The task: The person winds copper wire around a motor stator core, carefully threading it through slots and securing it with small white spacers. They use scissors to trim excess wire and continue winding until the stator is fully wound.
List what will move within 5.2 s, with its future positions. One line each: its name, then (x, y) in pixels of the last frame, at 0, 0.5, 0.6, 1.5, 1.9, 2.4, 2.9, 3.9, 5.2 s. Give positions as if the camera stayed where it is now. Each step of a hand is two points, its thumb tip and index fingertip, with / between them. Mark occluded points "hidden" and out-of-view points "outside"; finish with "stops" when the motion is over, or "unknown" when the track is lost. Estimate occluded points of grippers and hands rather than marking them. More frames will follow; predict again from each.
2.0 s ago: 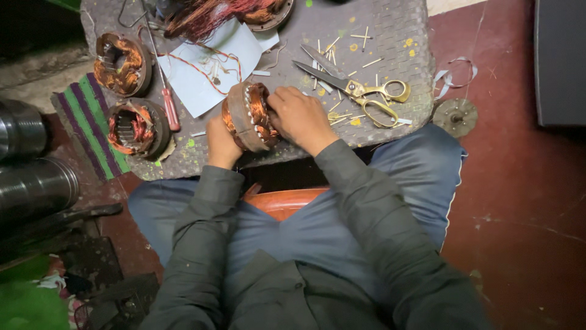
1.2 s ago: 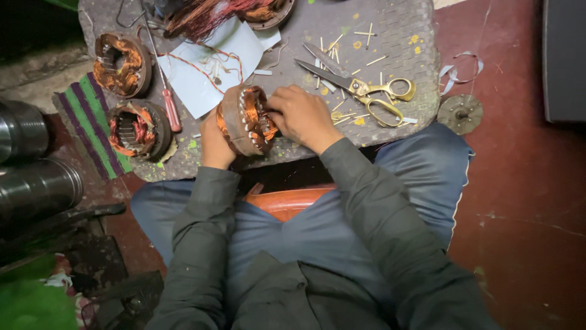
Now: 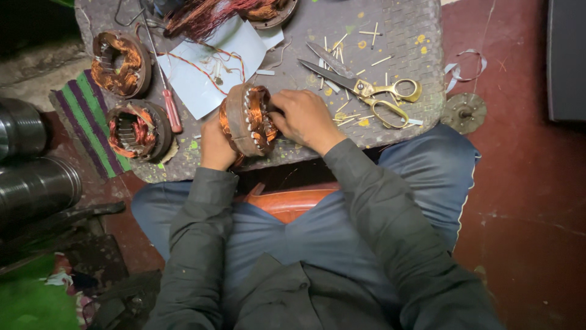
stator core with copper windings and white slot liners: (247, 120) (247, 119) (246, 118) (245, 120) (247, 126) (248, 127) (253, 132) (256, 140) (257, 143)
left hand: (247, 124)/(243, 110) (245, 124)/(238, 101) (245, 123)/(237, 102) (244, 111)/(233, 90) (245, 108)/(240, 91) (247, 111)/(245, 91) (254, 123)/(248, 100) (260, 127)/(249, 107) (260, 135)/(248, 111)
right hand: (273, 114)/(275, 106) (270, 114)/(273, 108) (271, 112)/(273, 106) (269, 111)/(274, 103) (274, 119)/(271, 109) (267, 120)/(275, 111) (277, 118)/(280, 112) (274, 124)/(282, 118) (273, 125)/(281, 121)

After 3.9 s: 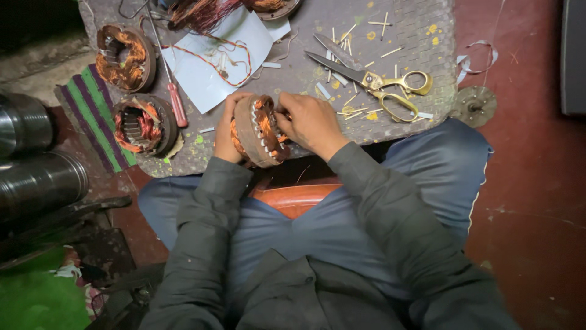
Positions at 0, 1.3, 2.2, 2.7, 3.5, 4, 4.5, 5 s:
stator core with copper windings and white slot liners: (258, 130) (260, 134) (256, 135) (296, 138) (296, 133) (280, 137) (309, 122) (306, 122)
left hand: (262, 117)/(251, 97) (262, 125)/(250, 101) (244, 133)/(233, 108) (246, 167)/(246, 156) (246, 159)/(249, 156) (229, 185)/(222, 161) (173, 175)/(166, 168) (199, 172)/(197, 167)
right hand: (277, 114)/(286, 108) (276, 115)/(284, 112) (281, 135)/(279, 119) (331, 156)/(328, 139) (335, 147)/(335, 131) (319, 148)/(315, 139) (320, 142)/(318, 134) (320, 141)/(316, 134)

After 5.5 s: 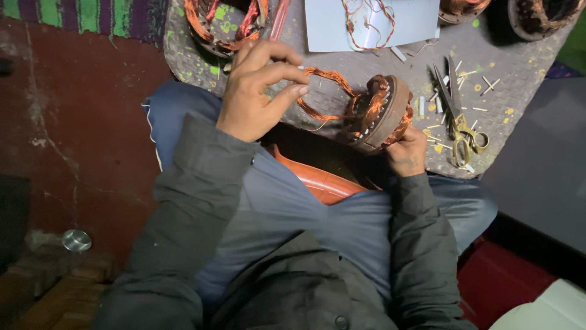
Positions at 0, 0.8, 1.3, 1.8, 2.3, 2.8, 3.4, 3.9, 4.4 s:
stator core with copper windings and white slot liners: (379, 114) (376, 111) (376, 111) (377, 113) (374, 113) (372, 114) (370, 111) (375, 110) (360, 110)
left hand: (304, 89)/(301, 81) (278, 157)/(275, 124) (261, 190)/(276, 159) (224, 171)/(225, 163) (238, 100)/(239, 45) (249, 48)/(259, 0) (238, 58)/(241, 47) (335, 119)/(355, 101) (339, 113)/(343, 96)
right hand: (381, 135)/(381, 128) (377, 133)/(378, 126) (379, 134)/(380, 128) (382, 137)/(381, 131) (378, 136)/(378, 131) (375, 136)/(375, 132) (372, 135)/(372, 130) (370, 132)/(371, 125) (368, 130)/(369, 121)

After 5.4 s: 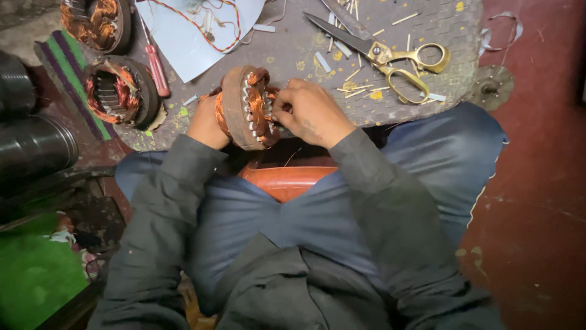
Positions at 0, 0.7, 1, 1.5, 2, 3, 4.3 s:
stator core with copper windings and white slot liners: (247, 107) (248, 112) (246, 115) (248, 117) (250, 120) (248, 126) (254, 123)
left hand: (245, 114)/(244, 103) (251, 109)/(251, 90) (239, 119)/(236, 112) (247, 122)/(247, 106) (246, 125)/(244, 115) (247, 120)/(246, 100) (248, 134)/(250, 116)
right hand: (277, 114)/(280, 110) (279, 124)/(279, 112) (279, 128)/(276, 116) (275, 123)/(279, 111) (283, 135)/(277, 120) (280, 133)/(279, 125) (278, 132)/(280, 121)

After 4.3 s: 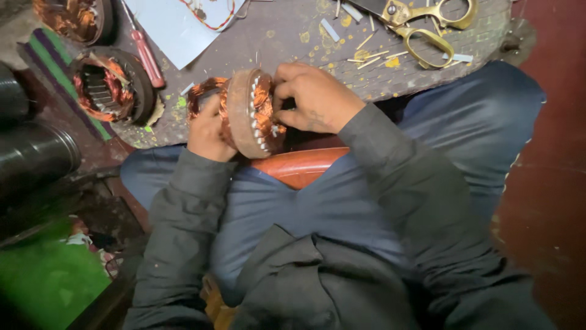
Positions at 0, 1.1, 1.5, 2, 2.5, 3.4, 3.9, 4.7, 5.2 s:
stator core with copper windings and white slot liners: (251, 113) (242, 113) (245, 111) (243, 110) (252, 108) (247, 89) (251, 88) (255, 89) (250, 88)
left hand: (247, 125)/(246, 106) (236, 124)/(233, 106) (242, 128)/(240, 108) (239, 126)/(235, 110) (235, 89)/(215, 57) (255, 77)/(247, 44) (254, 79)/(242, 46) (256, 77)/(246, 50) (249, 73)/(238, 48)
right hand: (278, 119)/(279, 107) (271, 121)/(275, 107) (275, 118)/(274, 102) (275, 119)/(275, 104) (272, 97)/(273, 74) (276, 77)/(277, 59) (276, 72)/(280, 61) (278, 65)/(283, 62) (277, 68)/(285, 64)

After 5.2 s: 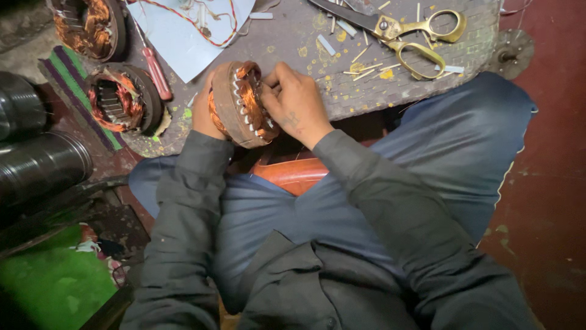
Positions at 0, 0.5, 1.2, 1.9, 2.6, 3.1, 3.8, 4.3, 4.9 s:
stator core with copper windings and white slot liners: (241, 105) (241, 110) (243, 111) (248, 109) (246, 107) (244, 115) (246, 111) (250, 119) (278, 121)
left hand: (241, 91)/(231, 69) (241, 88)/(234, 72) (246, 98)/(237, 71) (251, 105)/(242, 70) (246, 93)/(240, 69) (239, 104)/(227, 78) (242, 142)/(245, 134) (240, 150)/(244, 136) (256, 155)/(256, 144)
right hand: (264, 87)/(273, 84) (266, 94)/(271, 88) (263, 89)/(268, 86) (268, 89)/(281, 91) (267, 93)/(262, 81) (268, 113)/(263, 90) (269, 108)/(262, 86) (275, 115)/(265, 93) (301, 125)/(287, 109)

